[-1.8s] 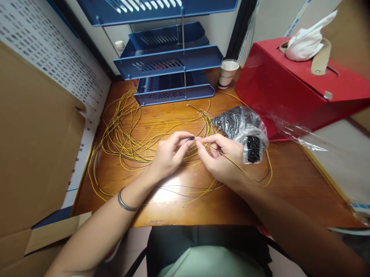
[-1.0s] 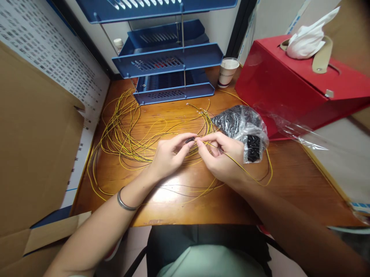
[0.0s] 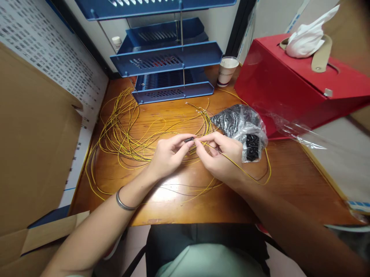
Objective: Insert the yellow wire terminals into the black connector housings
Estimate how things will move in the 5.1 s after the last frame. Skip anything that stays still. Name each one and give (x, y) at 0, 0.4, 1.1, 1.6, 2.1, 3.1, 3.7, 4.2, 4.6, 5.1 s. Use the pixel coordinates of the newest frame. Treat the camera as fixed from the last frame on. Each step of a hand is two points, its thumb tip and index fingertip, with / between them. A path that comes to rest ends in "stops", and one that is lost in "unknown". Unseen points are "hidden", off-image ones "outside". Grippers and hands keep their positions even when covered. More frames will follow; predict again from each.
yellow wire with terminal: (231, 161) (232, 160) (232, 160) (232, 160) (231, 163) (230, 165) (228, 168) (229, 166) (230, 164) (236, 146)
right hand: (198, 141)/(199, 146) (198, 142)/(199, 145) (197, 142)/(198, 143) (198, 142)/(199, 144) (197, 141)/(197, 144) (195, 141)/(191, 141) (196, 141)/(192, 141) (195, 140)/(194, 139) (195, 140)/(194, 141) (196, 136)/(194, 138)

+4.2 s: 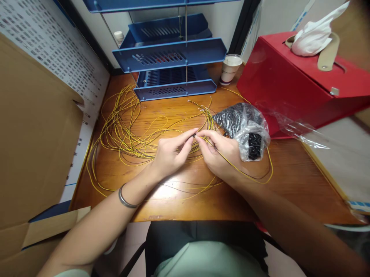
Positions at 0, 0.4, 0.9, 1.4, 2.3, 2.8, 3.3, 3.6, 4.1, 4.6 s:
yellow wire with terminal: (231, 164) (232, 162) (239, 144) (239, 147) (239, 146) (239, 147) (238, 151) (238, 149) (237, 153) (240, 150)
black connector housing: (194, 135) (194, 135) hidden hidden hidden hidden hidden hidden hidden (197, 149)
left hand: (192, 141)/(198, 131) (193, 140)/(197, 132) (194, 138)/(198, 135) (193, 138)/(196, 139) (200, 148)/(197, 139) (199, 150)/(187, 156) (195, 146)/(182, 164) (204, 155)/(187, 156) (193, 144)/(178, 161) (200, 146)/(194, 142)
right hand: (198, 137)/(196, 137) (198, 138)/(196, 138) (199, 133)/(197, 135) (195, 136)/(195, 139) (198, 135)/(199, 140) (192, 144)/(198, 151) (192, 144)/(194, 150) (193, 141)/(197, 150) (189, 143)/(195, 151) (194, 136)/(196, 142)

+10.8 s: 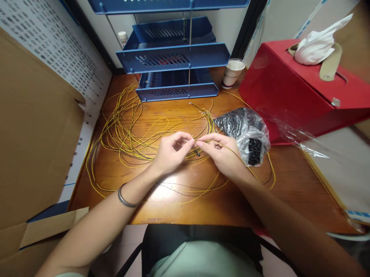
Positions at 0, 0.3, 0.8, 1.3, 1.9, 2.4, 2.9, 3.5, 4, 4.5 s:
left hand: (198, 141)/(194, 144) (198, 142)/(194, 144) (196, 142)/(195, 145) (198, 146)/(199, 142) (195, 143)/(195, 146) (199, 147)/(192, 154) (195, 144)/(181, 160) (184, 135)/(187, 152) (193, 143)/(194, 143) (193, 143)/(193, 144)
right hand: (197, 143)/(197, 144) (197, 143)/(198, 144) (197, 142)/(196, 144) (198, 139)/(199, 144) (197, 143)/(195, 145) (198, 144)/(195, 148) (193, 148)/(191, 153) (195, 144)/(193, 148) (198, 141)/(196, 145) (197, 142)/(196, 145)

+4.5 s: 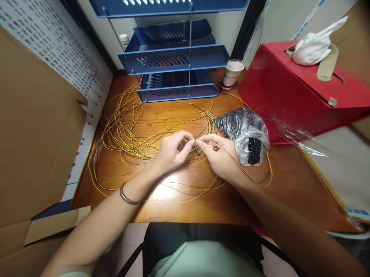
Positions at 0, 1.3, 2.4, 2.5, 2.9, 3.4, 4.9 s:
yellow wire with terminal: (235, 160) (234, 161) (245, 151) (245, 150) (243, 151) (241, 155) (239, 156)
black connector housing: (198, 152) (198, 152) (198, 152) (198, 153) (195, 146) (191, 136) (193, 135)
left hand: (193, 142)/(193, 144) (194, 141)/(191, 154) (198, 148)/(196, 150) (199, 154)/(202, 150) (199, 146)/(198, 144) (192, 135)/(190, 133) (195, 139)/(193, 136)
right hand: (197, 141)/(196, 145) (198, 143)/(195, 145) (211, 133)/(209, 137) (212, 132)/(210, 136) (210, 134)/(208, 138) (206, 138)/(205, 143) (206, 138)/(205, 142)

